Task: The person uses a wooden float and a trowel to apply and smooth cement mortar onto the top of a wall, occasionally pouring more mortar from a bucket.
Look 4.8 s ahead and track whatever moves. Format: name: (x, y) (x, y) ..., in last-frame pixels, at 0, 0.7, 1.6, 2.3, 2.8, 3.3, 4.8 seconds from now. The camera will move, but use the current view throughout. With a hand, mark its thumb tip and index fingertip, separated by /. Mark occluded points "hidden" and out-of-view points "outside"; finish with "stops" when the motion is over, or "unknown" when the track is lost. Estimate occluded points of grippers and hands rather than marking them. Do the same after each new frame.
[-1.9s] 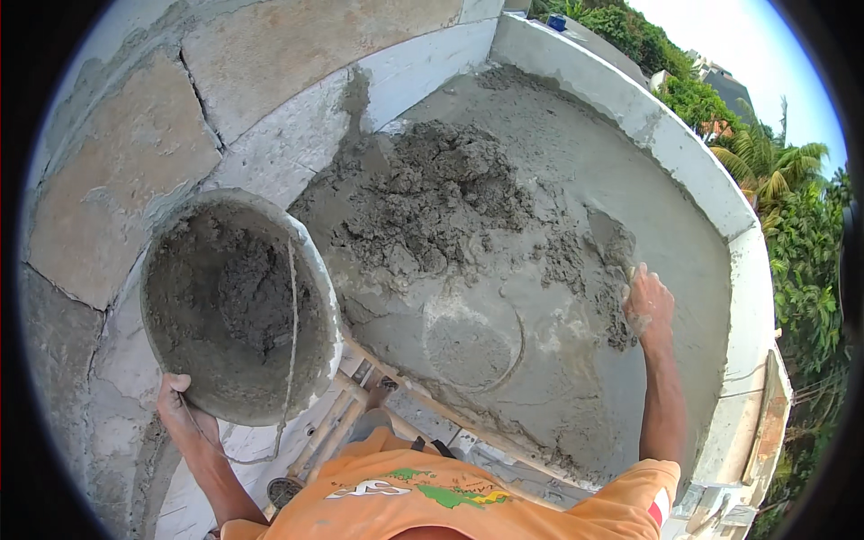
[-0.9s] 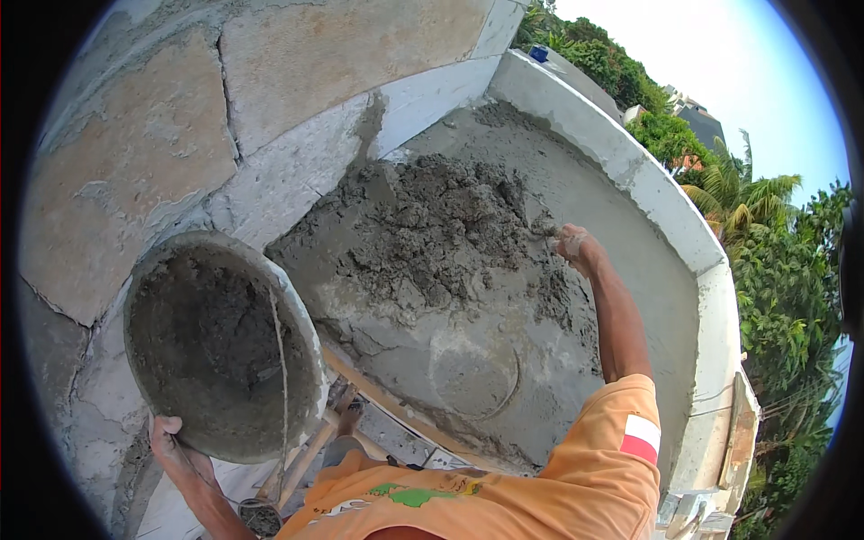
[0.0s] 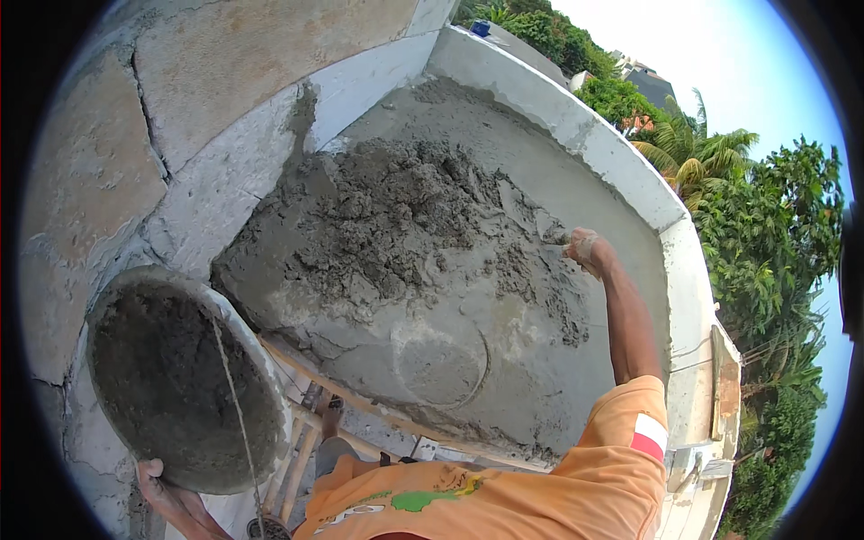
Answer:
trowel with wooden handle: (551, 232) (568, 239) (561, 239) (525, 229) (482, 200) (527, 223) (524, 218)
right hand: (562, 254)/(574, 259) (576, 257)/(582, 262) (555, 241)/(548, 245) (536, 256)/(544, 249) (505, 225)/(513, 220) (549, 240)/(554, 239) (546, 244)/(551, 242)

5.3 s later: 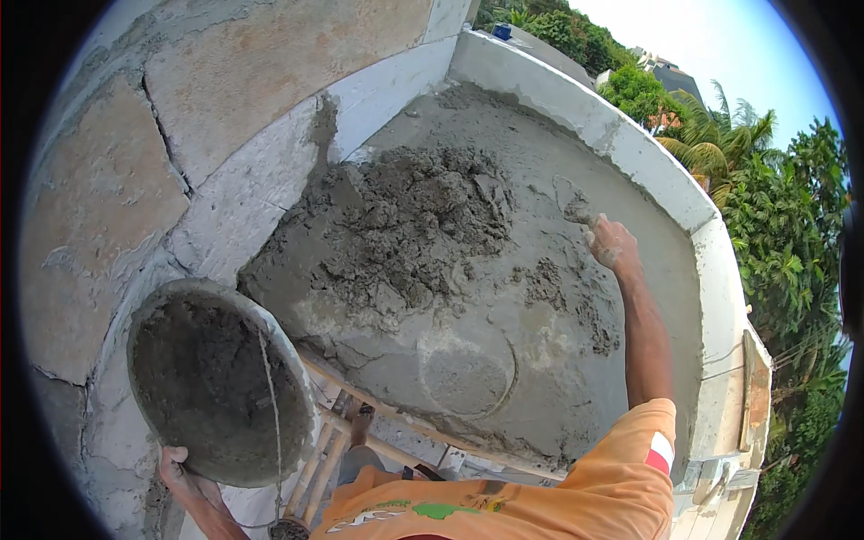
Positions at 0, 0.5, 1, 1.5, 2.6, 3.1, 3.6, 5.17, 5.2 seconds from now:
round mortar bucket: (223, 383) (227, 386) (227, 385) (225, 384) (225, 385) (239, 377) (232, 380) (219, 337) (221, 332)
trowel with wooden handle: (576, 208) (508, 170) (557, 208) (535, 210) (503, 200) (489, 218) (462, 240) (557, 302) (565, 302)
left hand: (180, 452)/(173, 420) (182, 456)/(173, 420) (183, 454)/(177, 420) (184, 454)/(175, 419) (185, 456)/(174, 420) (201, 447)/(183, 409) (193, 454)/(176, 419) (162, 413)/(165, 376) (160, 408)/(164, 371)
right hand: (590, 237)/(601, 232) (520, 185)/(526, 183) (579, 221)/(584, 225) (562, 234)/(571, 227) (524, 216)/(529, 208) (517, 244)/(515, 228) (510, 258)/(513, 251) (595, 329)/(600, 322) (595, 334)/(601, 327)

